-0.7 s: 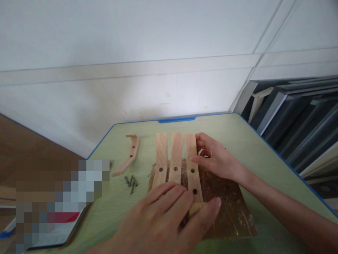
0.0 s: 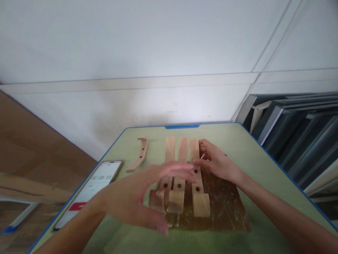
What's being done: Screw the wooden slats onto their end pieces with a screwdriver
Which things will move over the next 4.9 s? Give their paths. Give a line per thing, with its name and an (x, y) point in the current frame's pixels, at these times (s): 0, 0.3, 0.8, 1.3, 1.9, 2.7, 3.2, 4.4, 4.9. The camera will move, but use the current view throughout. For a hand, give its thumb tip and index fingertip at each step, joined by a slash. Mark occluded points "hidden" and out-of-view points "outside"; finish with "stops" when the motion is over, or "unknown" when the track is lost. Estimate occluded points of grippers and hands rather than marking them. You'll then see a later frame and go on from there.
curved wooden slat: (197, 178) (197, 177) (188, 180) (173, 193) (170, 207) (180, 190) (190, 183) (194, 180) (195, 181)
small metal screw: hidden hidden hidden hidden hidden (168, 151) (191, 172) hidden hidden
left hand: (173, 247)/(196, 170) (171, 242)/(199, 199) (159, 236)/(187, 201) (150, 246)/(177, 215) (144, 238)/(171, 207) (158, 253)/(186, 220) (166, 240)/(195, 206) (172, 228)/(196, 199) (173, 231)/(197, 200)
right hand: (194, 161)/(191, 149) (193, 161)/(190, 147) (186, 163)/(185, 150) (124, 163)/(127, 162) (84, 194)/(88, 184) (175, 151)/(175, 143) (194, 171)/(198, 175) (198, 174)/(200, 184) (199, 177)/(201, 185)

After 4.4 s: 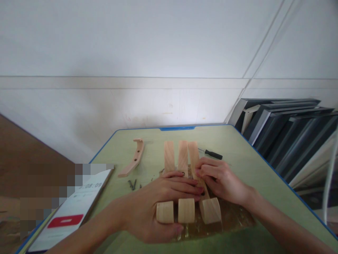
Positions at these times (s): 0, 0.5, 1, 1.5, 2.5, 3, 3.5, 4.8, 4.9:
curved wooden slat: (200, 181) (201, 182) (201, 180) (199, 184) (198, 197) (195, 199) (196, 199) (202, 192) (202, 192)
black-handled screwdriver: (210, 153) (210, 153) (210, 153) (209, 153) (212, 154) (216, 150) (256, 99) (207, 150) (206, 151)
small metal screw: hidden hidden (199, 174) (197, 184) stops
left hand: (183, 234)/(206, 201) (184, 237)/(206, 202) (182, 238)/(208, 202) (180, 241)/(205, 205) outside/(201, 223) outside/(200, 226) outside/(203, 228) outside/(206, 214) (178, 253)/(205, 215)
right hand: (202, 175)/(204, 185) (202, 178)/(205, 186) (202, 177)/(198, 175) (214, 154)/(214, 157) (215, 152)/(214, 146) (215, 153)/(214, 148) (282, 81)/(256, 93) (210, 157)/(208, 149) (210, 157)/(207, 149)

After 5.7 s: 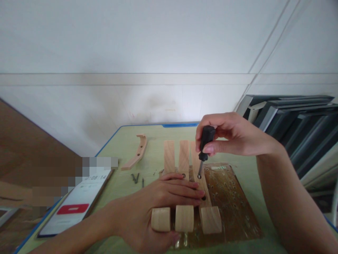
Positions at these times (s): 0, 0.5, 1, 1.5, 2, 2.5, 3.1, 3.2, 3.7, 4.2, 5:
black-handled screwdriver: (204, 150) (204, 153) (202, 151) (203, 151) (201, 149) (205, 150) (205, 151) (205, 151) (206, 153) (207, 153) (210, 155)
right hand: (204, 152)/(200, 146) (206, 161)/(193, 149) (208, 153)/(197, 145) (209, 149)/(194, 139) (200, 145)/(188, 132) (212, 140)/(195, 133) (212, 150)/(204, 138) (214, 147)/(203, 136) (213, 149)/(198, 139) (212, 154)/(210, 141) (210, 160)/(224, 141)

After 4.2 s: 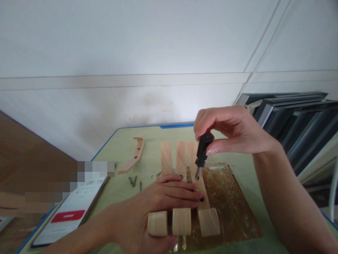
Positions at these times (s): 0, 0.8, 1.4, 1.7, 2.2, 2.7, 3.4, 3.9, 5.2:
right hand: (206, 156)/(204, 142) (203, 162)/(217, 142) (202, 162)/(192, 138) (212, 161)/(195, 152) (211, 158)/(190, 147) (207, 166)/(192, 148) (195, 155)/(210, 142) (208, 153)/(180, 141) (199, 155)/(208, 141)

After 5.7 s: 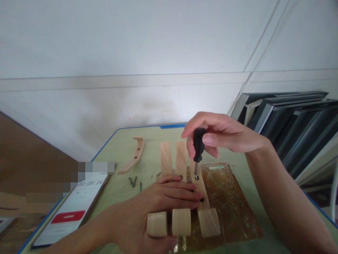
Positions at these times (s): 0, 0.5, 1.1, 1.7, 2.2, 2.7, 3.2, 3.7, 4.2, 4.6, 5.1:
black-handled screwdriver: (198, 151) (197, 152) (197, 153) (200, 153) (195, 159) (198, 159) (199, 158) (199, 157) (207, 158) stops
left hand: (173, 239)/(201, 207) (173, 244)/(204, 208) (174, 247)/(204, 208) (174, 245)/(205, 209) stops
right hand: (205, 142)/(183, 138) (203, 138)/(185, 139) (197, 145)/(198, 139) (195, 148)/(208, 137) (200, 153)/(179, 150) (198, 165)/(187, 152) (191, 166)/(200, 152) (193, 166)/(197, 156) (208, 155)/(204, 161) (209, 156)/(207, 163) (212, 156)/(203, 155)

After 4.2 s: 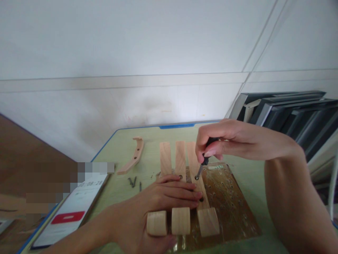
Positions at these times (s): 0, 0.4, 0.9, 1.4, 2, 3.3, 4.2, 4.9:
right hand: (207, 154)/(203, 161) (207, 155)/(205, 162) (211, 155)/(202, 154) (199, 165)/(203, 157) (203, 167)/(197, 160) (199, 179)/(232, 145) (210, 151)/(198, 146) (201, 165)/(232, 149)

